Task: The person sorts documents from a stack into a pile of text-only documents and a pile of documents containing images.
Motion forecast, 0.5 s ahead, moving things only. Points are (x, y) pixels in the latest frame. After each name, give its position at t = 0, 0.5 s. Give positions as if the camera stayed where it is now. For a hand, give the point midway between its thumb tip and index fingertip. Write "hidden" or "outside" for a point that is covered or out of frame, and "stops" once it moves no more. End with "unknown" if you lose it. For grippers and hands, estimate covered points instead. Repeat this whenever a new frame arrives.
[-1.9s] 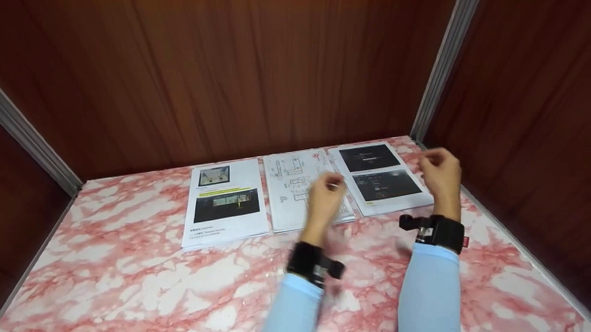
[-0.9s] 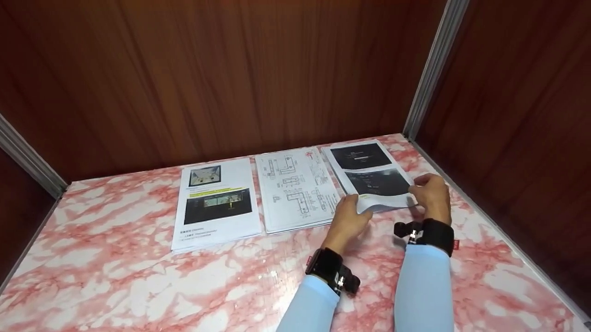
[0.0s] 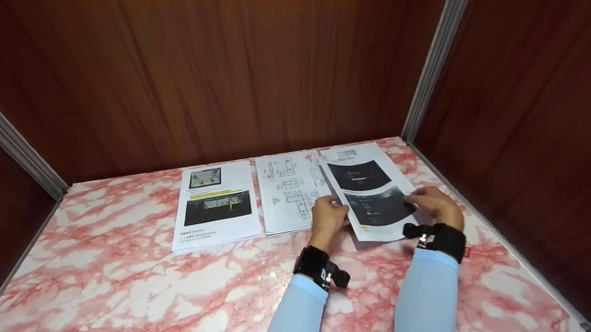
sheet with two dark screenshots: (368, 191) (356, 181)
left hand: (347, 198) (332, 189)
right hand: (411, 198) (395, 192)

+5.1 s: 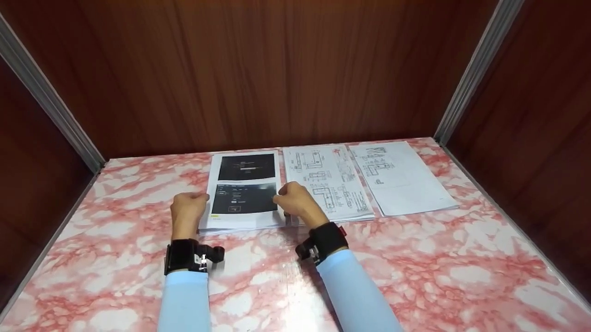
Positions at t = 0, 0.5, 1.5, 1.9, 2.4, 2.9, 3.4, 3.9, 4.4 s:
left hand: (210, 192) (207, 192) (207, 193) (210, 200) (210, 206) (212, 202) (212, 201) (210, 200) (207, 193)
right hand: (281, 194) (279, 194) (279, 195) (280, 197) (281, 201) (280, 196) (281, 195) (283, 192) (292, 182)

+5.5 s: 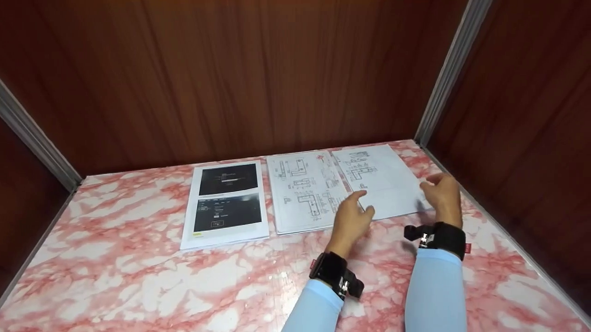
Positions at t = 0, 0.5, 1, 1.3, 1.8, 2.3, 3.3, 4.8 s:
sheet with small line drawing: (380, 179) (380, 179) (385, 181) (388, 180) (390, 169) (374, 164) (343, 160) (311, 188)
left hand: (372, 194) (372, 204) (379, 201) (381, 201) (366, 190) (352, 182) (313, 173) (285, 203)
right hand: (429, 178) (425, 190) (434, 188) (436, 189) (441, 183) (421, 182) (381, 178) (348, 194)

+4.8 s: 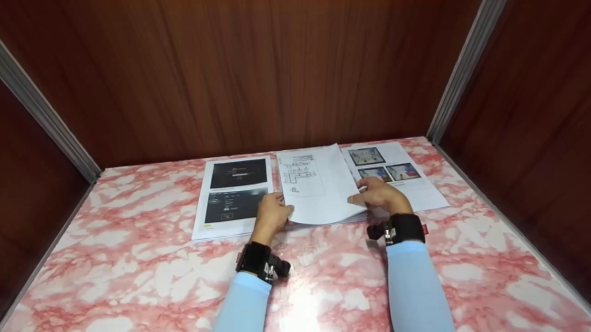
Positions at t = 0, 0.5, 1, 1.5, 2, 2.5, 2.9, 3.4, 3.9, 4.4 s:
sheet with three color photos: (392, 172) (392, 172) (392, 172) (392, 172) (392, 172) (392, 172) (398, 175) (404, 167) (397, 162) hidden
left hand: (293, 198) (289, 200) (286, 197) (303, 187) (367, 178) (384, 203) (388, 204) (379, 193) (369, 181) unknown
right hand: (357, 191) (360, 191) (364, 191) (383, 178) (449, 160) (439, 190) (439, 189) (448, 190) (439, 187) unknown

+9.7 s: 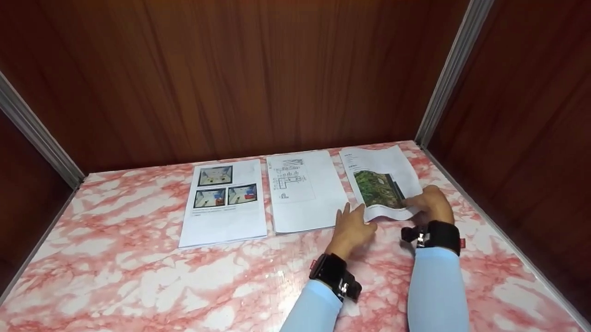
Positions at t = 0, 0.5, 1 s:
sheet with green landscape photo: (380, 182) (377, 167) (339, 182)
left hand: (374, 210) (356, 183) (319, 188)
right hand: (414, 196) (413, 183) (376, 187)

